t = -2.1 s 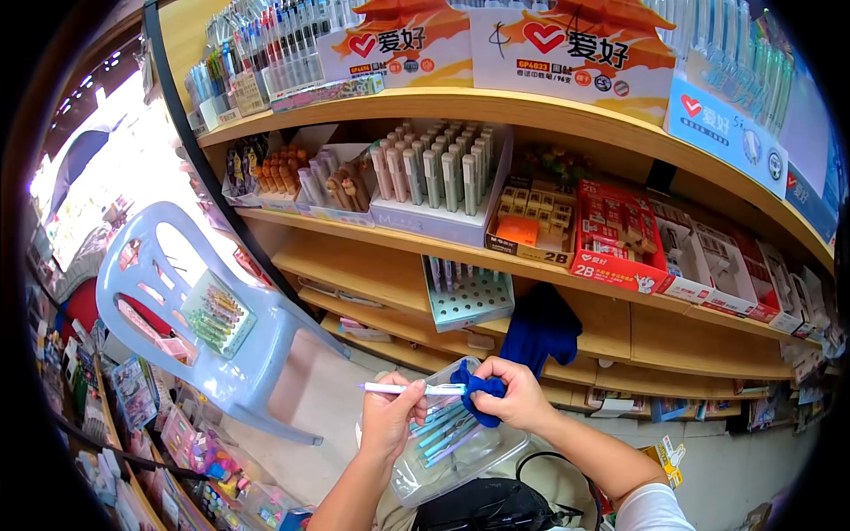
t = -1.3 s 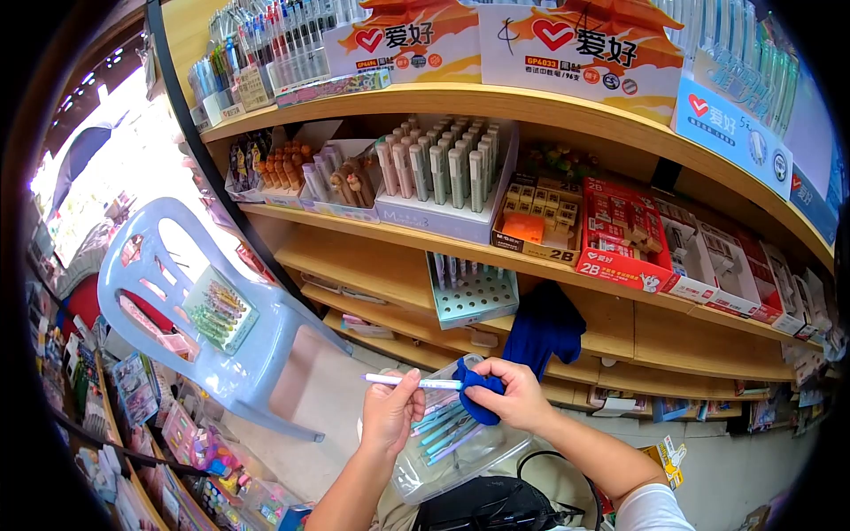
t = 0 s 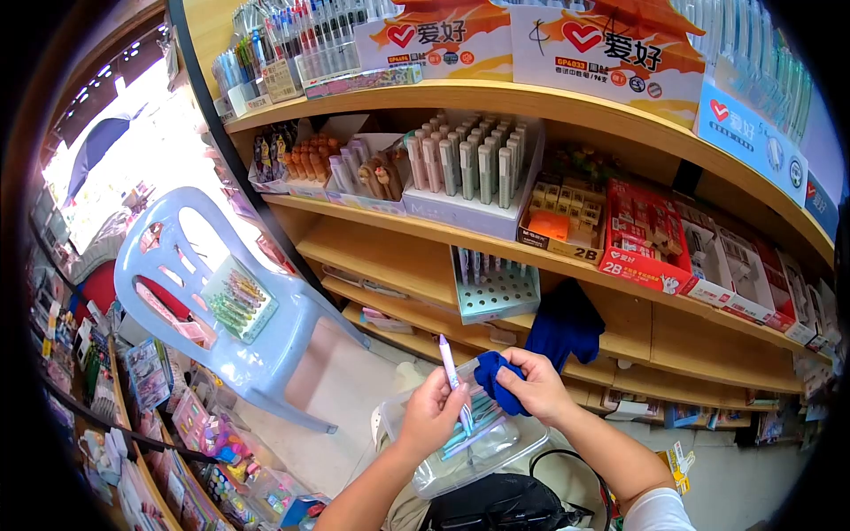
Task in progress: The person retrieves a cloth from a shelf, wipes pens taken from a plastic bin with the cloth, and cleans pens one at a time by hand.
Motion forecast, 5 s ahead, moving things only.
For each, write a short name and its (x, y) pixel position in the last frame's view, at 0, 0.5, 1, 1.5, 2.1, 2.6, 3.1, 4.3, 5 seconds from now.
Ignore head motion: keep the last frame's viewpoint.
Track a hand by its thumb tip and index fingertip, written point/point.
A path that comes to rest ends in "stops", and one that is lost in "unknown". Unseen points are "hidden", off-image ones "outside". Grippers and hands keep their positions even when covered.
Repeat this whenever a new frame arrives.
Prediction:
white and lilac pen: (456, 385) (467, 389) (478, 394) (477, 392) (478, 391) (476, 391) (466, 386) (469, 380) (479, 371)
blue cloth: (546, 342) (545, 344) (549, 342) (551, 341) (550, 339) (548, 342) (546, 340) (603, 356) (541, 358)
left hand: (465, 388)/(464, 386) (475, 398)/(473, 391) (484, 402)/(484, 394) (486, 400)/(492, 388) (487, 397)/(493, 388) (486, 396)/(488, 390) (473, 386)/(473, 391) (478, 381)/(477, 388) (489, 377)/(488, 377)
right hand: (494, 370)/(487, 370) (481, 381)/(476, 378) (487, 385)/(481, 378) (490, 382)/(481, 375) (490, 380)/(482, 373) (493, 372)/(488, 377) (515, 352)/(506, 352) (602, 351)/(596, 327) (501, 369)/(498, 357)

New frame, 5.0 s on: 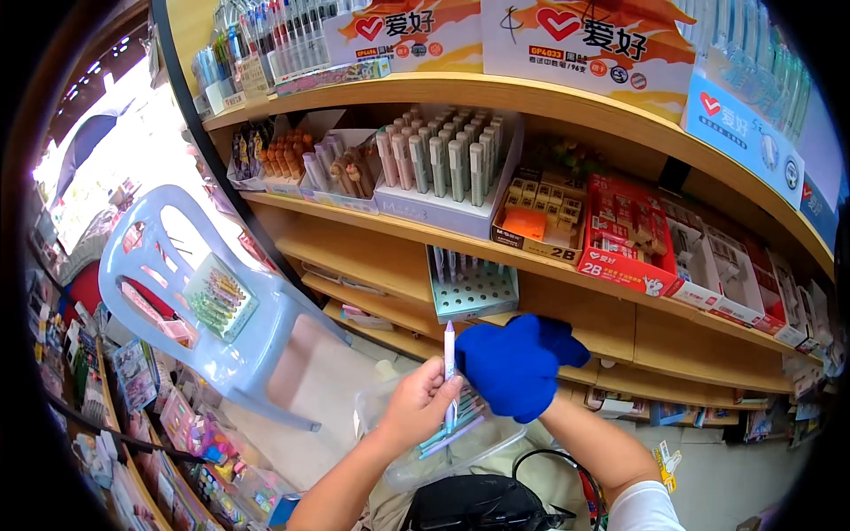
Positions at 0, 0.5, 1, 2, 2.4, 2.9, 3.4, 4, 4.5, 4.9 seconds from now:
white and lilac pen: (450, 374) (457, 391) (455, 393) (449, 392) (449, 386) (450, 386) (449, 386) (443, 382) stops
blue cloth: (515, 362) (504, 377) (505, 378) (502, 379) (503, 380) (501, 378) (502, 378) (497, 379) stops
left hand: (460, 381)/(460, 381) (461, 396)/(465, 397) (459, 398)/(467, 405) (445, 385)/(461, 403) (453, 386)/(459, 394) (446, 388)/(457, 399) (443, 386)/(455, 402) (440, 381)/(451, 396) (445, 384)/(453, 397) (436, 384)/(445, 399)
right hand: (473, 373)/(471, 361) (462, 374)/(475, 369) (462, 367)/(476, 366) (465, 380)/(462, 371) (470, 377)/(470, 374) (466, 376)/(469, 360) (466, 381)/(466, 367) (461, 379)/(464, 375) stops

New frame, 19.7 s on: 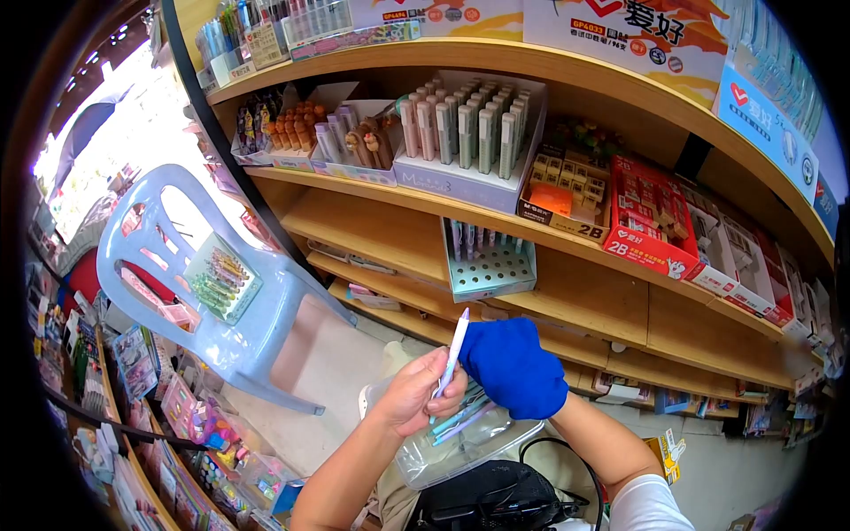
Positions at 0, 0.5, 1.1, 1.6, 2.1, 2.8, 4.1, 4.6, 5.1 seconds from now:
left hand: (440, 350)/(458, 367) (457, 359)/(461, 373) (458, 357)/(463, 375) (457, 357)/(459, 374) (460, 358)/(463, 380) (456, 360)/(464, 376) stops
right hand: (474, 360)/(473, 357) (473, 361)/(482, 356) (483, 366)/(474, 350) (479, 366)/(484, 359) (478, 367)/(481, 355) (484, 374)/(475, 363) (473, 374)/(471, 365) stops

